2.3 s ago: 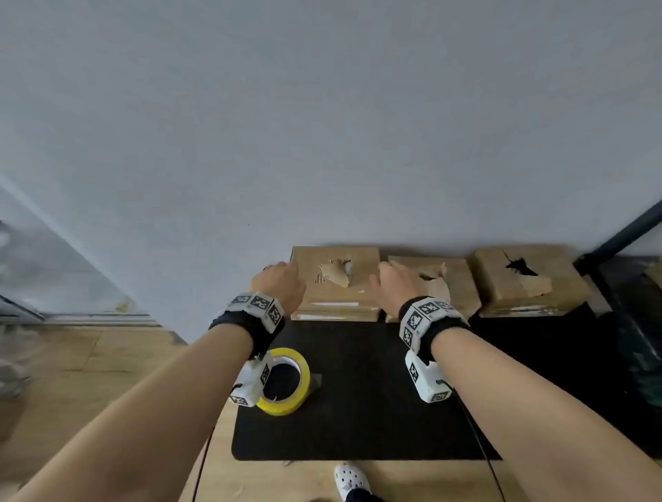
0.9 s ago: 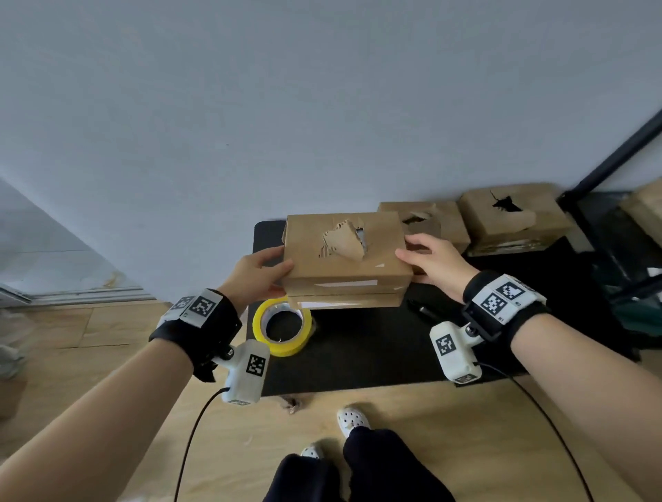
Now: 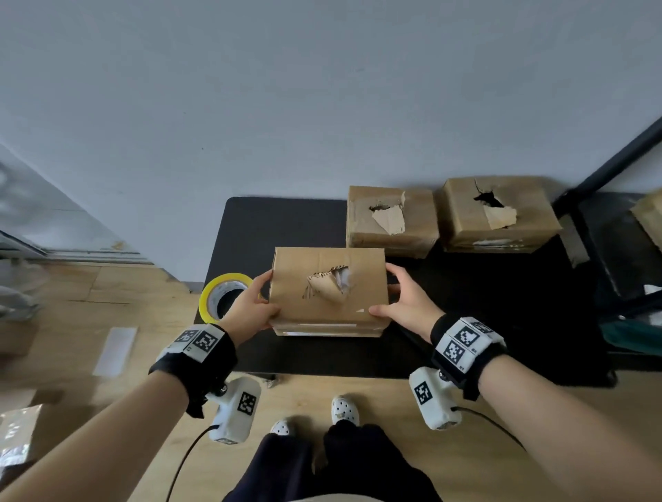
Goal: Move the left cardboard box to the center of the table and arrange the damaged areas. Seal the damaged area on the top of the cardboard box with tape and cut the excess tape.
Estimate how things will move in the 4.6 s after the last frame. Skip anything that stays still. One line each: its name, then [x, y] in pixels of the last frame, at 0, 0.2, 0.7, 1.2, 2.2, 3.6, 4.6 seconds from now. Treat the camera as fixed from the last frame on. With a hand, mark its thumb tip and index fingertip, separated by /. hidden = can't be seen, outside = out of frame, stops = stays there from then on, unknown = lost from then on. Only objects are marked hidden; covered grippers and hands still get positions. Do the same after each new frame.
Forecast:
yellow tape roll: [225, 298] [225, 298] [225, 298] [225, 298] [225, 298] [204, 298] [234, 267]
left hand: [279, 307]/[274, 272] [270, 314]/[266, 278] [280, 304]/[283, 261] [304, 298]/[306, 261] [298, 307]/[306, 279] [199, 312]/[202, 296] [227, 275]/[237, 262]
right hand: [368, 309]/[382, 263] [360, 319]/[376, 270] [359, 308]/[372, 261] [325, 343]/[316, 306] [320, 318]/[327, 275] [304, 319]/[290, 283] [298, 246]/[297, 243]

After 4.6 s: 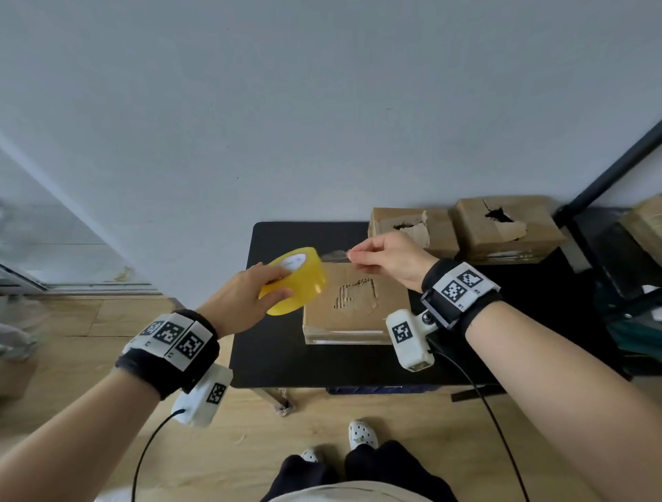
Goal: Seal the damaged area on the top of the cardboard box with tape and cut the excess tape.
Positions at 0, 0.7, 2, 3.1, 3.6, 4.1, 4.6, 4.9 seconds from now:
yellow tape roll: [294, 279] [275, 331] [270, 305] [271, 304] [275, 302] [275, 306] stops
black utility knife: hidden hidden hidden hidden [417, 325] [444, 313] [345, 345] [339, 342]
left hand: [290, 286]/[295, 275] [291, 314]/[276, 321] [294, 295]/[296, 292] [295, 295]/[296, 292] [297, 293]/[304, 292] [293, 296]/[306, 293] [293, 297]/[309, 293] [294, 300]/[314, 297]
right hand: [349, 259]/[346, 257] [367, 274]/[368, 275] [387, 297]/[405, 292] [386, 335]/[393, 290] [419, 336]/[428, 326] [436, 307]/[440, 299] [344, 341]/[335, 341] [338, 337]/[329, 343]

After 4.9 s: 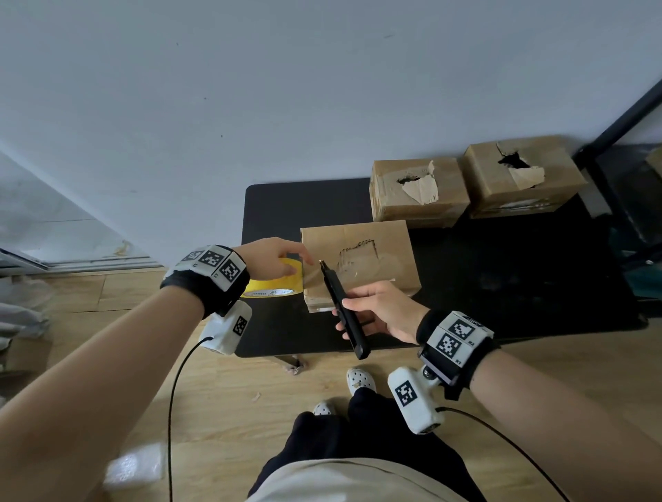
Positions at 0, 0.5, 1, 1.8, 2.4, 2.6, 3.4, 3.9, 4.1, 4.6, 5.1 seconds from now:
yellow tape roll: [274, 279] [272, 282] [273, 283] [272, 282] [244, 280] [250, 276] [291, 268] [259, 274] [267, 266] [262, 275] [267, 272]
black utility knife: [344, 309] [363, 328] [440, 294] hidden hidden hidden hidden hidden hidden hidden hidden
left hand: [294, 268]/[315, 264] [291, 267]/[310, 261] [291, 267]/[310, 261] [292, 267]/[308, 263] [262, 262]/[280, 257] [269, 256]/[288, 248] [306, 265]/[297, 249] [288, 253]/[268, 260] [289, 260]/[285, 247] [288, 259]/[288, 251] [296, 258]/[295, 251]
right hand: [343, 304]/[334, 310] [359, 319]/[350, 326] [432, 291]/[443, 286] [369, 271]/[365, 254] [335, 321]/[319, 278] [349, 299]/[347, 255] [340, 231]/[338, 231] [374, 221]/[373, 220] [386, 222]/[385, 220] [375, 241]/[386, 219] [378, 241]/[395, 230]

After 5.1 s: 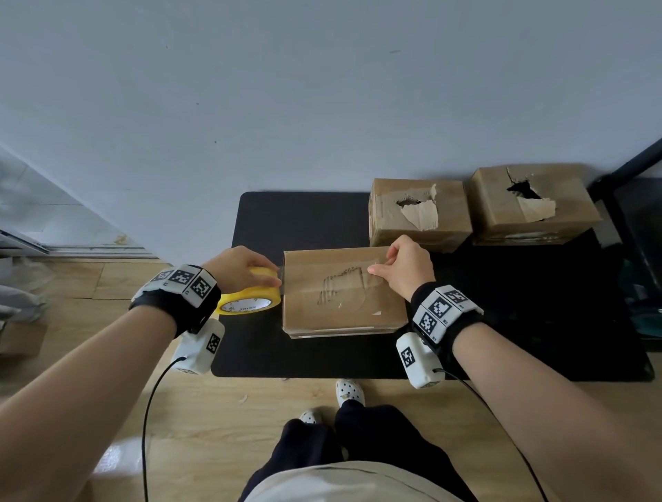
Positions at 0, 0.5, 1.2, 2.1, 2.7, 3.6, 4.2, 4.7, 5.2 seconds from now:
black utility knife: hidden hidden hidden [418, 326] [374, 295] [332, 325] [435, 311] [414, 337] hidden
left hand: [280, 281]/[281, 272] [282, 275]/[281, 273] [274, 272]/[278, 271] [278, 269]/[290, 266] [274, 271]/[289, 270] [280, 267]/[296, 268] [278, 269]/[293, 268] stops
right hand: [369, 267]/[388, 258] [335, 274]/[344, 248] [342, 303]/[348, 260] [408, 325]/[422, 316] [372, 294]/[363, 291] [327, 314]/[323, 329] [423, 310]/[437, 309] [402, 321]/[421, 315] [313, 297]/[316, 260]

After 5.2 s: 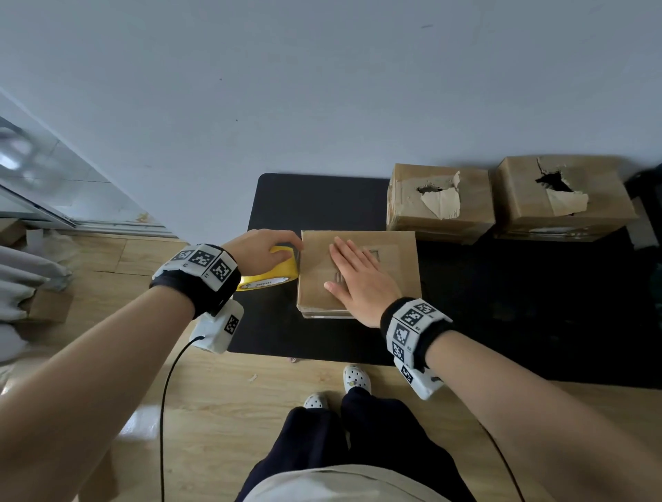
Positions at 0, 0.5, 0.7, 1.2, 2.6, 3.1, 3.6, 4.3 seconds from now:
yellow tape roll: [268, 269] [253, 269] stops
left hand: [290, 250]/[305, 248] [274, 242]/[290, 238] [276, 241]/[293, 236] [270, 243]/[288, 239] [272, 271]/[251, 273] [270, 257]/[249, 266] [261, 255]/[255, 262] [260, 254]/[257, 260]
right hand: [327, 280]/[332, 243] [320, 292]/[317, 255] [343, 280]/[348, 241] [324, 299]/[323, 258] [354, 238]/[350, 245] [371, 248]/[367, 257] [361, 251]/[366, 258] [351, 244]/[368, 232]

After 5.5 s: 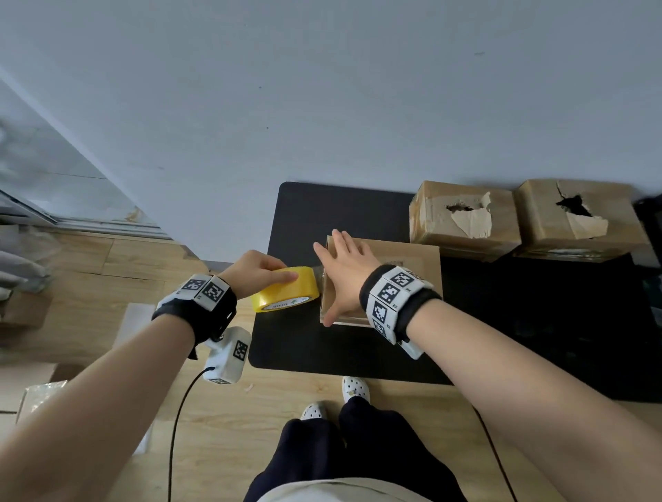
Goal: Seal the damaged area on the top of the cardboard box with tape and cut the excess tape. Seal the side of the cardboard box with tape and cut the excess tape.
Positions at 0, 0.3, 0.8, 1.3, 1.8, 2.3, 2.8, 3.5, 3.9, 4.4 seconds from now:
brown cardboard box: [383, 277] [355, 273] [355, 265] [382, 278] [385, 256] [386, 255] [388, 256] [382, 259] [366, 259] [382, 270]
yellow tape roll: [284, 289] [259, 269] [325, 213] [411, 232] [292, 225] [298, 240] [295, 250] [298, 255] [289, 238] [358, 242]
left hand: [298, 271]/[293, 275] [284, 246]/[267, 259] [349, 179]/[327, 194] [422, 210]/[385, 220] [322, 217]/[313, 223] [319, 234]/[304, 231] [320, 239]/[306, 245] [321, 245]/[306, 251] [318, 228]/[292, 233] [390, 239]/[367, 237]
right hand: [325, 322]/[318, 241] [306, 310]/[307, 235] [355, 286]/[359, 200] [405, 293]/[400, 219] [405, 291]/[402, 216] [404, 291]/[403, 215] [351, 282]/[347, 222] [346, 294]/[342, 209] [354, 285]/[351, 212] [410, 311]/[413, 239]

